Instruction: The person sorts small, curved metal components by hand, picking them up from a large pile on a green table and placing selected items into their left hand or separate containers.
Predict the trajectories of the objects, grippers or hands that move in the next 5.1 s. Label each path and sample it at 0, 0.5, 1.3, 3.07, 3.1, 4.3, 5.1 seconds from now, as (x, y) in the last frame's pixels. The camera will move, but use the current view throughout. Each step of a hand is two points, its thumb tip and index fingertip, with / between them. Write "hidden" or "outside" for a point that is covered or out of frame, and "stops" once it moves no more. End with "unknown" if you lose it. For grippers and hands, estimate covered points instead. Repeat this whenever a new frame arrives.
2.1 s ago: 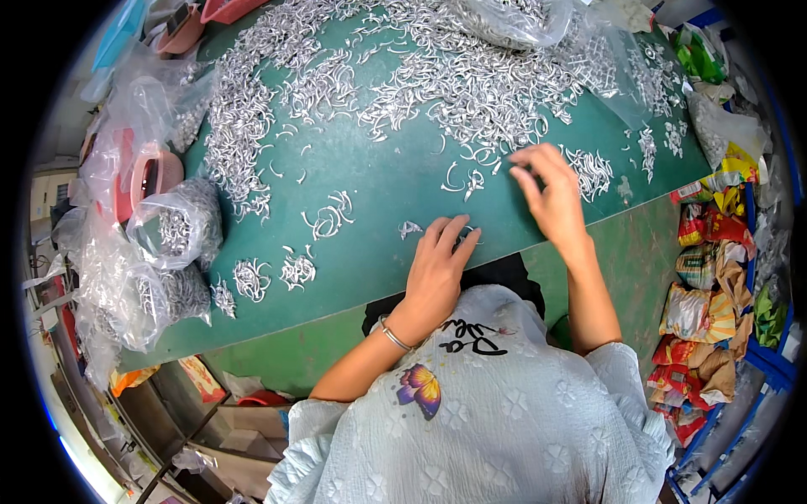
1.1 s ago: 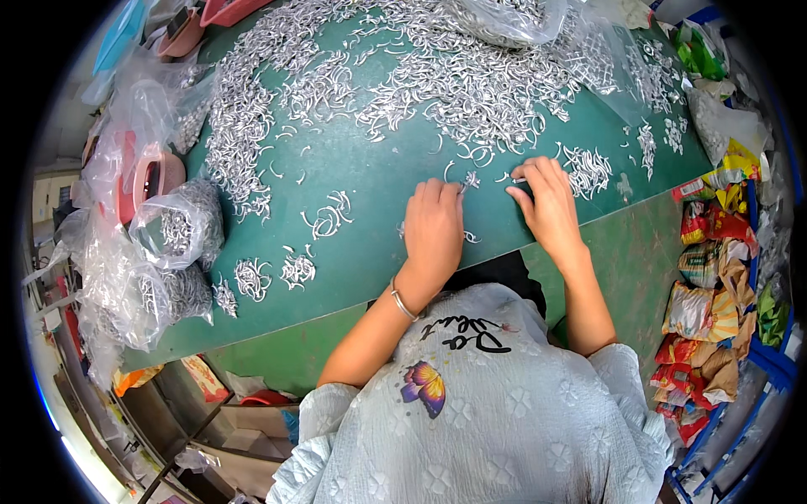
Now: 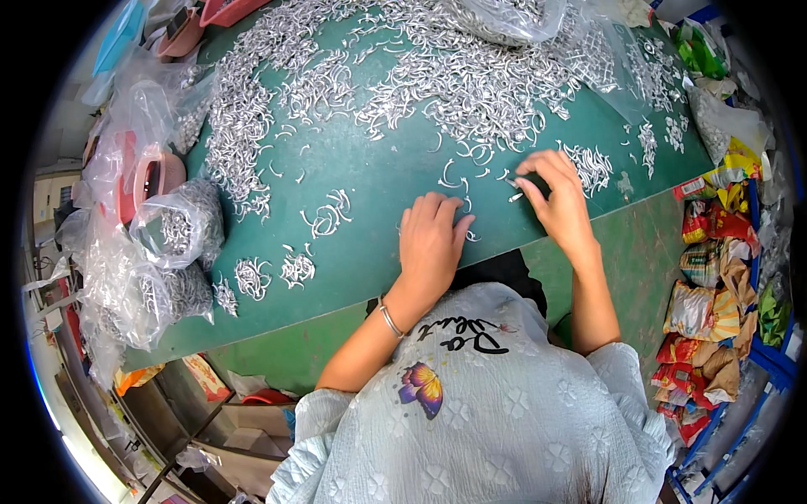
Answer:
small bunch of short silver metal pieces: (405, 227) (405, 227) (405, 227) (418, 227) (419, 227) (431, 217) (423, 230)
left hand: (464, 217)/(460, 205) (455, 204)/(451, 196) (470, 248)/(463, 221) (410, 237)/(419, 219) (410, 236)/(418, 219) (440, 225)/(430, 204) (425, 234)/(424, 222)
right hand: (512, 186)/(517, 175) (519, 204)/(522, 195) (501, 211)/(501, 201) (480, 203)/(480, 194) (483, 203)/(482, 194) (451, 198)/(445, 188) (461, 245)/(453, 227)

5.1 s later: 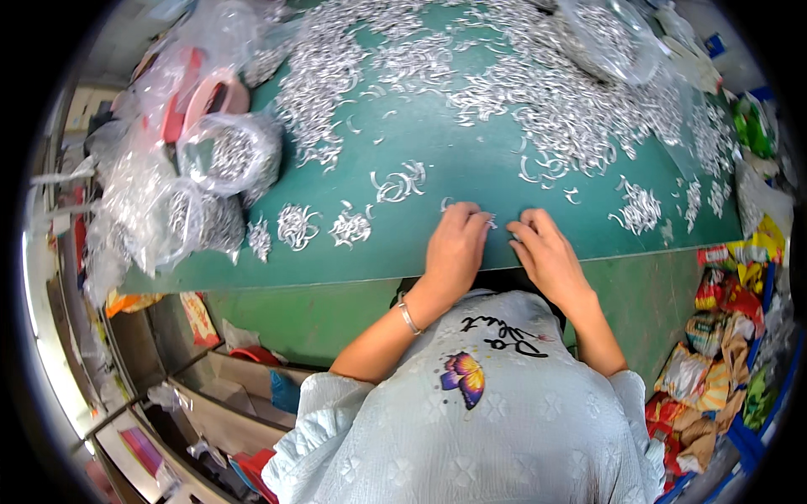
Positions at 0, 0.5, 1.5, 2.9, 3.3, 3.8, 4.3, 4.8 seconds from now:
small bunch of short silver metal pieces: (489, 223) (486, 227) (376, 246) hidden hidden hidden hidden hidden
handful of curved silver metal pieces: hidden hidden hidden hidden hidden (522, 155) (586, 133) hidden
left hand: (484, 228)/(486, 216) (478, 231)/(480, 219) (374, 250)/(368, 240) (664, 191)/(668, 189) (593, 216)/(610, 194) (512, 208)/(516, 161) (512, 188)/(526, 149) (491, 132)/(497, 118)
right hand: (513, 248)/(512, 228) (528, 237)/(521, 223) (425, 222)/(418, 213) (630, 259)/(633, 254) (610, 223)/(622, 206) (528, 174)/(530, 156) (597, 126)/(584, 109) (570, 197)/(571, 184)

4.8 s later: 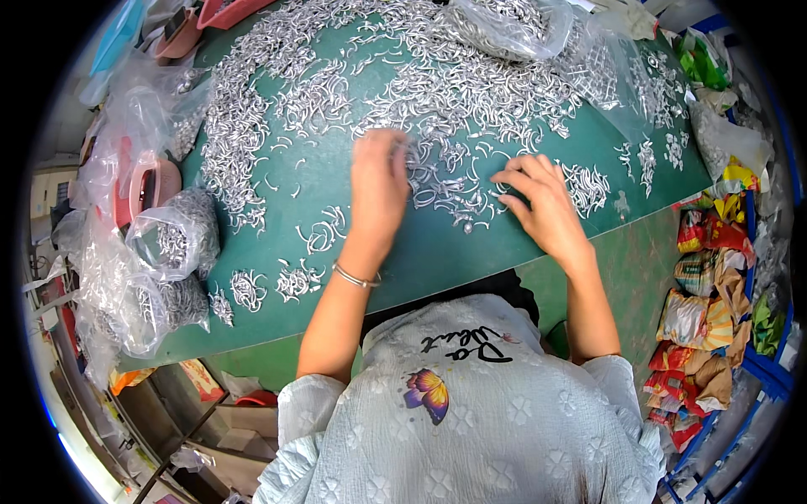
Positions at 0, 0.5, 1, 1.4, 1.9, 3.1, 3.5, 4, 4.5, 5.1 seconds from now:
left hand: (403, 152)/(406, 137) (456, 236)/(469, 228) (438, 250)/(447, 232) (442, 244)/(454, 234) (438, 249)/(447, 237) (433, 247)/(445, 232) (427, 264)/(442, 242) (429, 269)/(435, 249) (442, 267)/(442, 245) (423, 276)/(437, 258)
right hand: (504, 196)/(501, 183) (469, 252)/(468, 241) (494, 199)/(500, 194) (476, 216)/(477, 205) (479, 199)/(481, 188) (470, 221)/(471, 209) (486, 221)/(485, 204) (463, 223)/(466, 212) (459, 198)/(457, 191) (482, 195)/(487, 185)

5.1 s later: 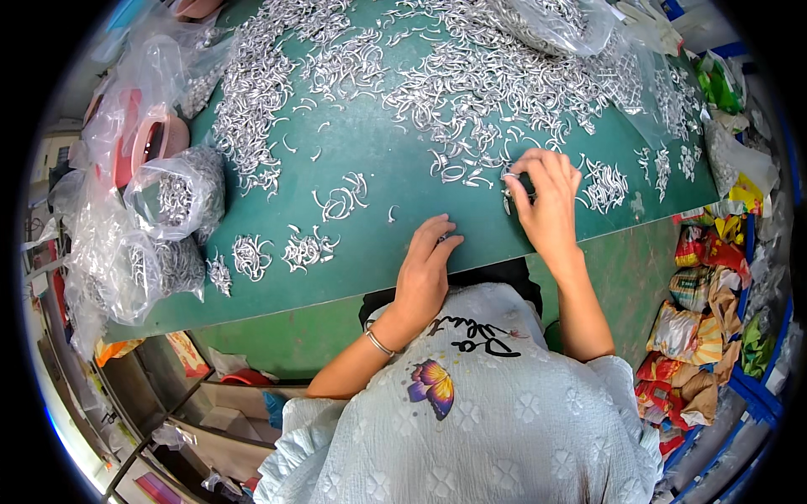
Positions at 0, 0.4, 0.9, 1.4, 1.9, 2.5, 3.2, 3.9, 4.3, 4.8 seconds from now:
left hand: (440, 255)/(456, 238) (441, 255)/(459, 239) (451, 250)/(455, 228) (462, 246)/(466, 224) (451, 250)/(459, 229) (447, 251)/(455, 223) (464, 245)/(458, 216) (465, 251)/(476, 233) (470, 249)/(477, 235) (452, 253)/(469, 229)
right hand: (508, 179)/(514, 169) (488, 180)/(490, 165) (482, 170)/(485, 168) (471, 166)/(469, 154) (477, 166)/(476, 155) (475, 196)/(479, 189) (464, 218)/(469, 209) (469, 199)/(466, 175) (462, 182)/(454, 161) (441, 172)/(442, 163)

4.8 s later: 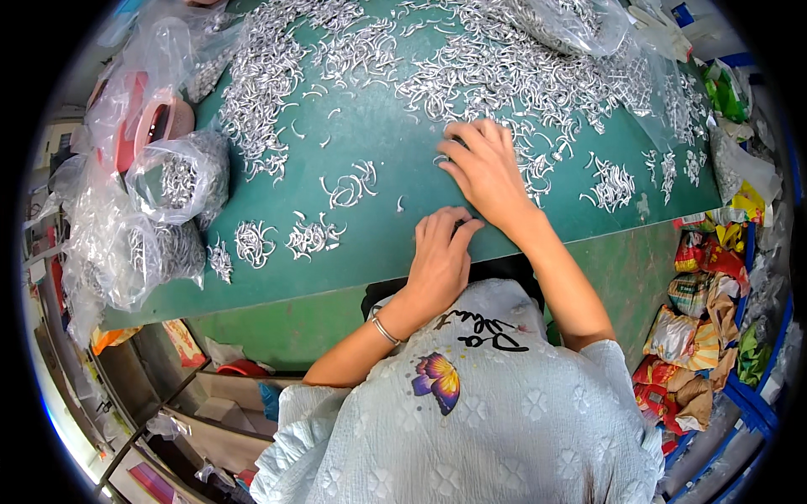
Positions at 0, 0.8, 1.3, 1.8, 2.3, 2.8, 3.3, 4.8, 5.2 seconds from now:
left hand: (458, 246)/(477, 222) (458, 248)/(470, 220) (456, 243)/(464, 224) (458, 239)/(464, 213) (456, 242)/(460, 214) unknown
right hand: (451, 164)/(452, 155) (517, 206)/(529, 174) (504, 138)/(498, 128) (511, 180)/(518, 163) (495, 166)/(496, 153) (493, 171)/(498, 161) (507, 172)/(514, 162) (492, 169)/(497, 161) (491, 167)/(493, 154)

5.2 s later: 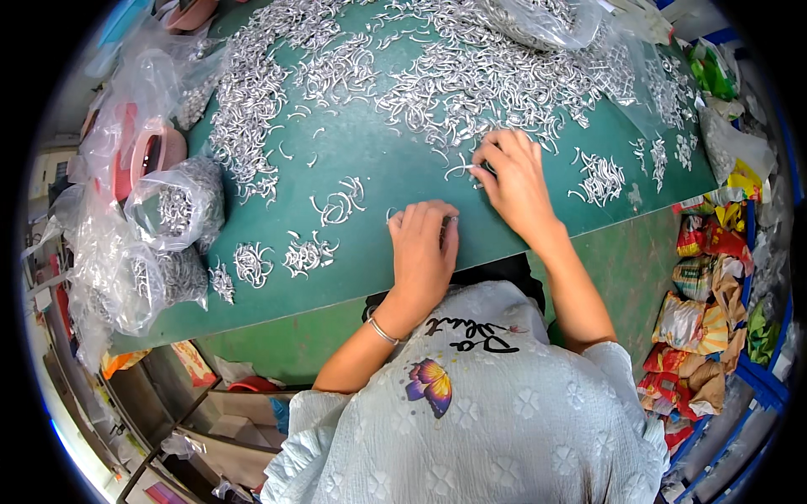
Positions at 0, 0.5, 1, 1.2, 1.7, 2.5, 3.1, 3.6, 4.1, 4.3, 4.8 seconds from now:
bunch of small curved silver metal pieces: (446, 227) (442, 231) (463, 231) (459, 232) (448, 235) (431, 240) stops
left hand: (450, 225)/(453, 211) (441, 224)/(445, 213) (456, 229)/(460, 217) (469, 233)/(474, 222) (463, 239)/(472, 225) (472, 241)/(480, 227) (477, 240)/(483, 233) (487, 238)/(496, 231) (487, 242)/(495, 234) (479, 236)/(485, 227) (481, 239)/(488, 226)
right hand: (476, 172)/(477, 159) (476, 207)/(485, 165) (549, 155)/(557, 148) (538, 163)/(543, 160) (493, 182)/(496, 171) (463, 203)/(468, 176) (503, 176)/(502, 157) (549, 153)/(544, 133) (511, 154)/(516, 146) (512, 155)/(517, 150) (524, 151)/(524, 143)

